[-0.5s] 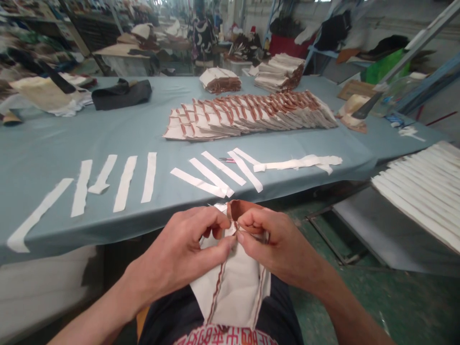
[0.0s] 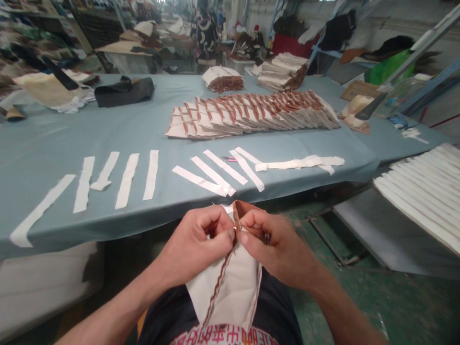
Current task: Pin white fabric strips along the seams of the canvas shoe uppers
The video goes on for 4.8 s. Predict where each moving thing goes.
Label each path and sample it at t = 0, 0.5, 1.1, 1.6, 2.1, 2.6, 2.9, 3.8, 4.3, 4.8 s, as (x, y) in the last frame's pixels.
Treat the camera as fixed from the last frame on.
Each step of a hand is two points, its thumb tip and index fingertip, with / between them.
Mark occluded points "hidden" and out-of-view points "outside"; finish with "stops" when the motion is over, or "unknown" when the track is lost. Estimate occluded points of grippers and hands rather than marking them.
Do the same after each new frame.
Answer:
white canvas shoe upper with brown lining: (229, 278) (236, 294) (236, 288) (223, 295) (219, 306) (220, 305) (216, 311) (210, 296) (210, 293) (202, 288)
left hand: (232, 235)/(226, 243) (232, 249)/(229, 261) (228, 243)/(232, 257) (232, 250)/(222, 257) (228, 254)/(221, 267) (220, 255)/(218, 270) (221, 259)/(231, 244) (214, 247)/(221, 255) (219, 249)/(217, 258) (223, 244)/(216, 258)
right hand: (242, 234)/(259, 244) (254, 239)/(254, 249) (247, 237)/(248, 252) (239, 241)/(242, 253) (240, 255)/(245, 259) (238, 250)/(243, 258) (240, 261)/(245, 272) (238, 246)/(242, 253) (237, 238)/(237, 245) (236, 241)/(233, 250)

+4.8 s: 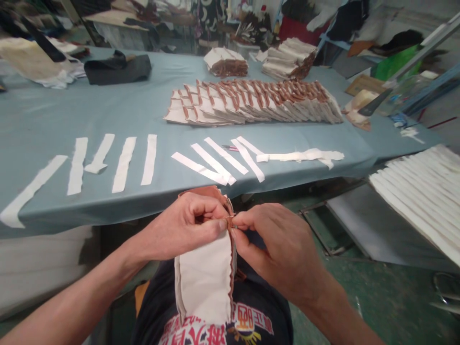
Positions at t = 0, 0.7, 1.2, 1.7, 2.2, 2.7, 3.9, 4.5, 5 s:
white canvas shoe upper with brown lining: (206, 268) (206, 257) (207, 248) (202, 254) (204, 259) (206, 257) (224, 258) stops
left hand: (226, 227)/(219, 240) (228, 219)/(219, 233) (230, 210)/(218, 228) (219, 225)/(215, 230) (198, 217)/(197, 227) (203, 214)/(200, 223) (219, 215)/(231, 216) (215, 220)/(232, 225) (211, 218)/(219, 222)
right hand: (239, 225)/(236, 233) (222, 219)/(234, 229) (227, 215)/(236, 220) (213, 233)/(220, 209) (206, 227)/(226, 225) (208, 221)/(211, 224) (230, 205)/(225, 220) (232, 205)/(247, 228) (227, 208)/(235, 235)

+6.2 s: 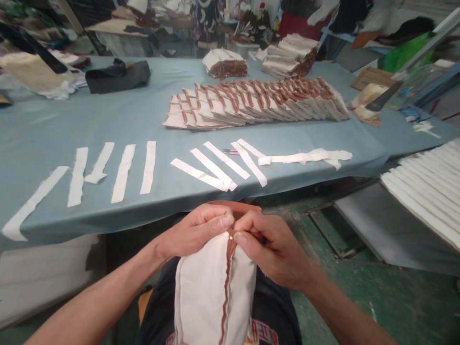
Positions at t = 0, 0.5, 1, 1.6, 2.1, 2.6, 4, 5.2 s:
white canvas shoe upper with brown lining: (216, 280) (213, 285) (225, 290) (224, 282) (224, 273) (233, 285) (232, 291) (219, 297)
left hand: (241, 216)/(216, 236) (237, 220)/(214, 249) (241, 240)/(201, 244) (225, 244)/(197, 259) (197, 218)/(180, 235) (210, 221)/(204, 230) (227, 243)/(223, 253) (224, 246)/(216, 258)
right hand: (239, 232)/(245, 248) (243, 236)/(249, 253) (236, 235)/(244, 247) (250, 215)/(250, 243) (261, 222)/(254, 244) (253, 210)/(258, 242) (244, 225)/(246, 241) (238, 233)/(239, 251)

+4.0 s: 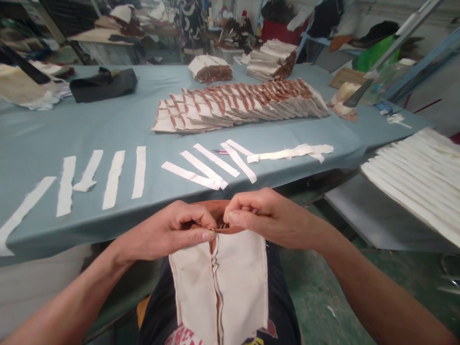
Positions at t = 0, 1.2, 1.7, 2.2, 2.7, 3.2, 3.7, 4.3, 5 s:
white canvas shoe upper with brown lining: (219, 276) (208, 284) (205, 284) (204, 284) (213, 280) (215, 276) (233, 274) (238, 276) (230, 278)
left hand: (214, 235)/(211, 244) (211, 238)/(205, 250) (204, 249)/(201, 254) (199, 240)/(198, 243) (212, 230)/(201, 242) (203, 225)/(204, 234) (215, 228)/(224, 239) (214, 230)/(221, 230) (225, 238)/(221, 244)
right hand: (229, 216)/(231, 231) (224, 225)/(227, 241) (225, 236)/(226, 246) (225, 228)/(230, 242) (219, 235)/(228, 238) (223, 229)/(220, 231) (233, 240)/(244, 240) (239, 234)/(249, 244) (240, 237)/(240, 247)

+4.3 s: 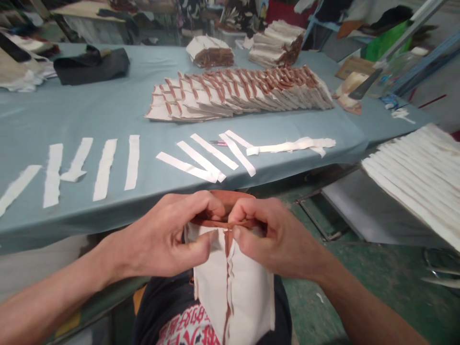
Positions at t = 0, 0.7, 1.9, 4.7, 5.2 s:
left hand: (209, 227)/(216, 226) (221, 235)/(216, 241) (221, 238)/(182, 251) unknown
right hand: (236, 231)/(246, 242) (237, 233)/(236, 244) (233, 219)/(247, 231) unknown

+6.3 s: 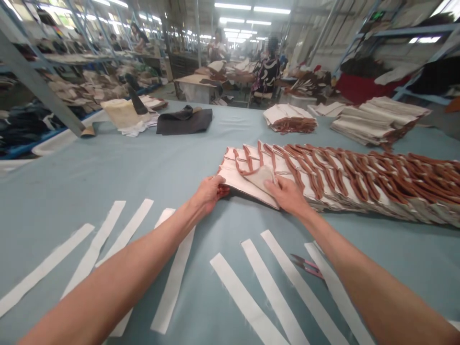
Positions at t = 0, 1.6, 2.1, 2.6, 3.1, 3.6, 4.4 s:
white canvas shoe upper with brown lining: (246, 176) hidden hidden hidden hidden hidden outside

